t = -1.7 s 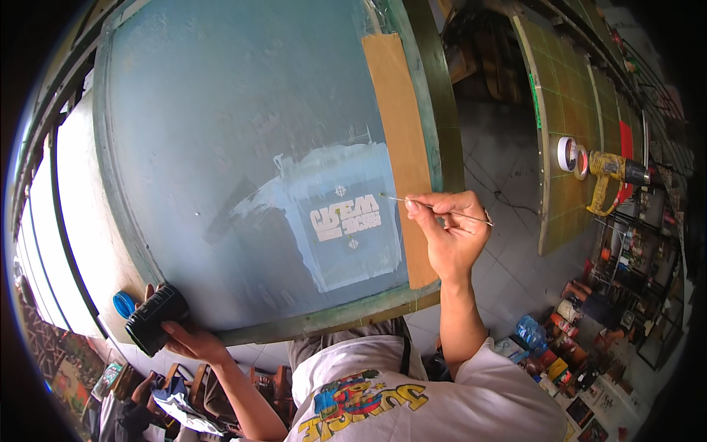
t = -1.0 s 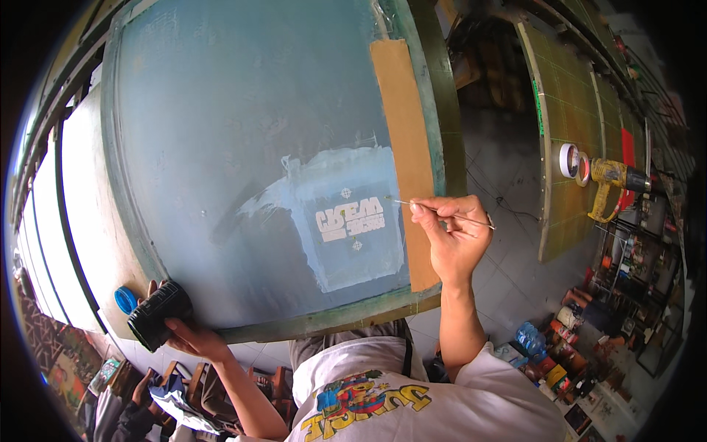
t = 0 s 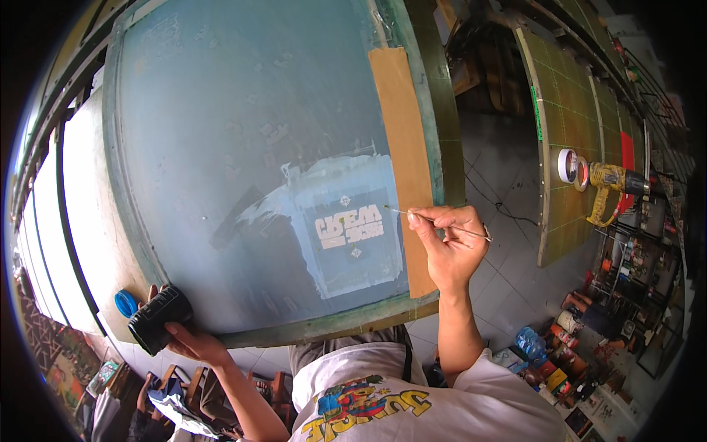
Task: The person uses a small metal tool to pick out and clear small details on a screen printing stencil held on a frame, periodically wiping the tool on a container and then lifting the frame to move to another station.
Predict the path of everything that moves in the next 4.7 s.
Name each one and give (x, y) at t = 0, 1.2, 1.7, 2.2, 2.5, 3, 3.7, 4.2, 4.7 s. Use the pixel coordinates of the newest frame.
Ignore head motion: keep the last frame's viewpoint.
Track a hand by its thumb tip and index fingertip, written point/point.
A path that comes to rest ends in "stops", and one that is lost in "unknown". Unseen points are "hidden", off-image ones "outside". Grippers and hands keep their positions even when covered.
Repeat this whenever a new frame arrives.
dark open plastic jar: (160, 319) (164, 307) (164, 300) (163, 301) (162, 303) (162, 307) (162, 313) (162, 319) (161, 320)
thin metal pick tool: (439, 223) (485, 206) (462, 221) (458, 218) (457, 224) (458, 223) (454, 224) stops
left hand: (161, 327)/(148, 301) (176, 302)/(150, 292) (179, 296)/(154, 290) (176, 297)/(153, 289) (174, 300)/(151, 291) (174, 301)/(150, 293) (170, 309)/(150, 295) (169, 320)/(147, 299) (168, 323)/(148, 298)
right hand: (417, 218)/(438, 223) (473, 200)/(484, 198) (444, 210)/(460, 203) (440, 209)/(460, 202) (438, 212)/(458, 204) (435, 213)/(458, 203) (433, 220)/(456, 213) (433, 225)/(459, 219) (441, 224)/(464, 218)

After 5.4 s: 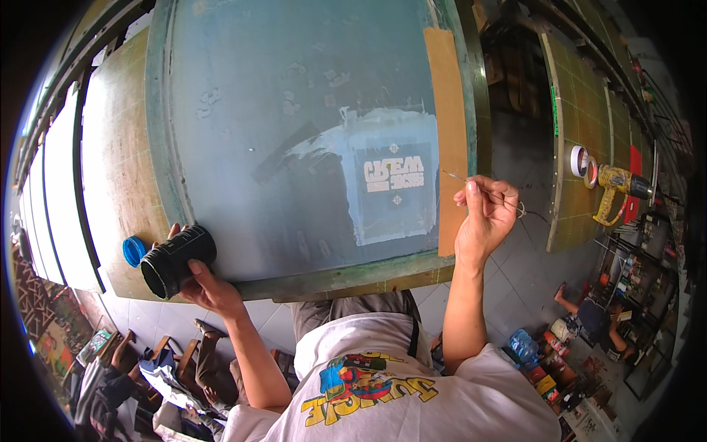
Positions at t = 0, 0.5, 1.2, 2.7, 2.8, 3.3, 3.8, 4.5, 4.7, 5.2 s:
thin metal pick tool: (482, 190) (482, 189) (480, 191) (476, 191) (476, 191) (476, 190) (470, 178) (462, 168) stops
right hand: (471, 185)/(492, 182) (470, 184)/(492, 182) (465, 187)/(489, 183) (459, 186)/(485, 183) (459, 186)/(484, 183) (460, 186)/(485, 182) (452, 176)/(474, 175) (433, 169)/(459, 169) stops

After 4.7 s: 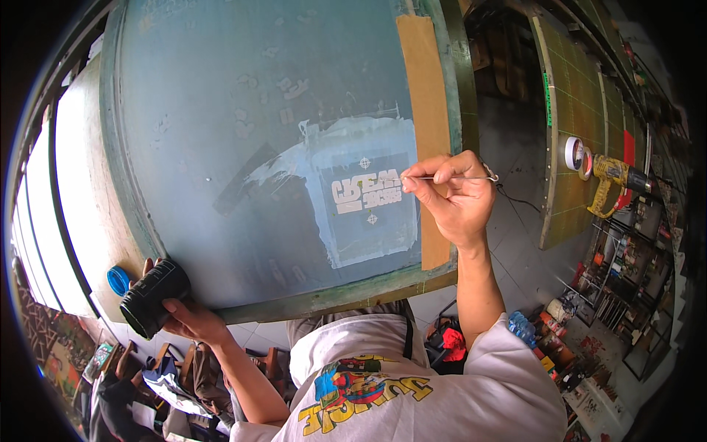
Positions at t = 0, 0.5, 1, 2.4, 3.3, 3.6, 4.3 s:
thin metal pick tool: (445, 178) (446, 177) (446, 177) (467, 179) (458, 209) (457, 204) (457, 200)
right hand: (412, 180)/(441, 179) (411, 179)/(441, 179) (411, 180)/(442, 180) (454, 178)/(483, 181) (440, 208)/(469, 211) (438, 202)/(468, 204) (439, 198)/(470, 200)

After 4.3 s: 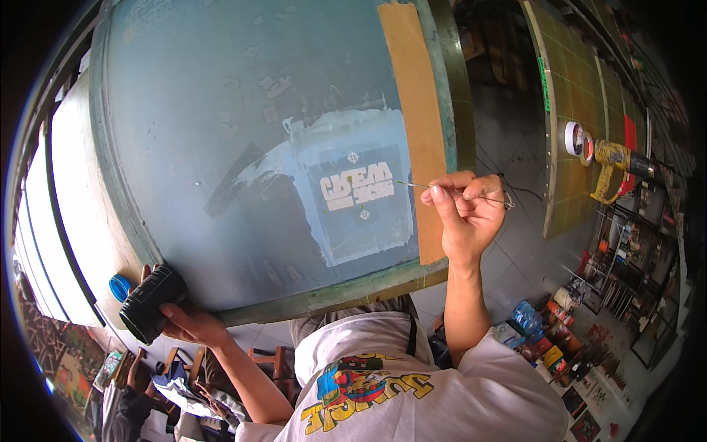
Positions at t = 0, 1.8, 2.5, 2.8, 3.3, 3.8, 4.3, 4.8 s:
thin metal pick tool: (453, 191) (455, 209) (456, 207) (455, 206) (459, 202) stops
right hand: (434, 190)/(466, 191) (437, 206)/(464, 208) (438, 203)/(465, 205) (438, 204)/(465, 205) (443, 200)/(470, 202) stops

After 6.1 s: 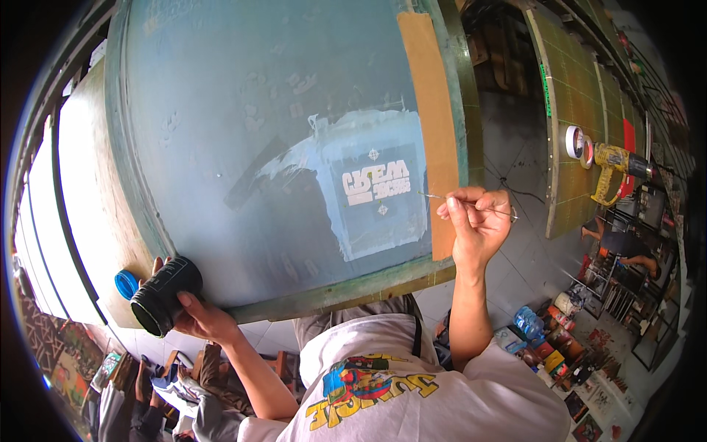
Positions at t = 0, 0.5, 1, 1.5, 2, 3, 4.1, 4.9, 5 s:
thin metal pick tool: (470, 204) (469, 204) (469, 205) (468, 204) (466, 204) (464, 206) (465, 200) stops
right hand: (452, 201)/(479, 202) (452, 201)/(479, 202) (450, 201)/(478, 202) (450, 202)/(478, 203) (451, 201)/(479, 202) (445, 204)/(474, 203) (439, 199)/(471, 199) stops

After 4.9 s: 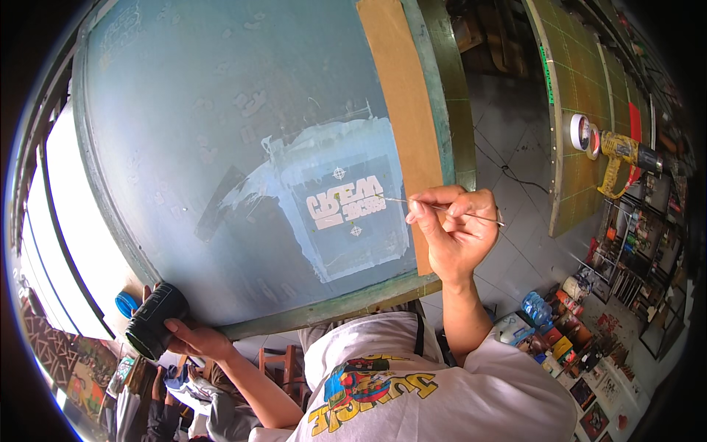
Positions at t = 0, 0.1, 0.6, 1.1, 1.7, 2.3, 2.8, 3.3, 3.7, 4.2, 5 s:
thin metal pick tool: (443, 209) (449, 209) (450, 207) (436, 240) (416, 237) (452, 201) (447, 200) stops
right hand: (418, 208)/(454, 209) (422, 207)/(457, 208) (426, 206)/(460, 206) (410, 235)/(445, 236) (394, 234)/(424, 235) (430, 200)/(461, 200) stops

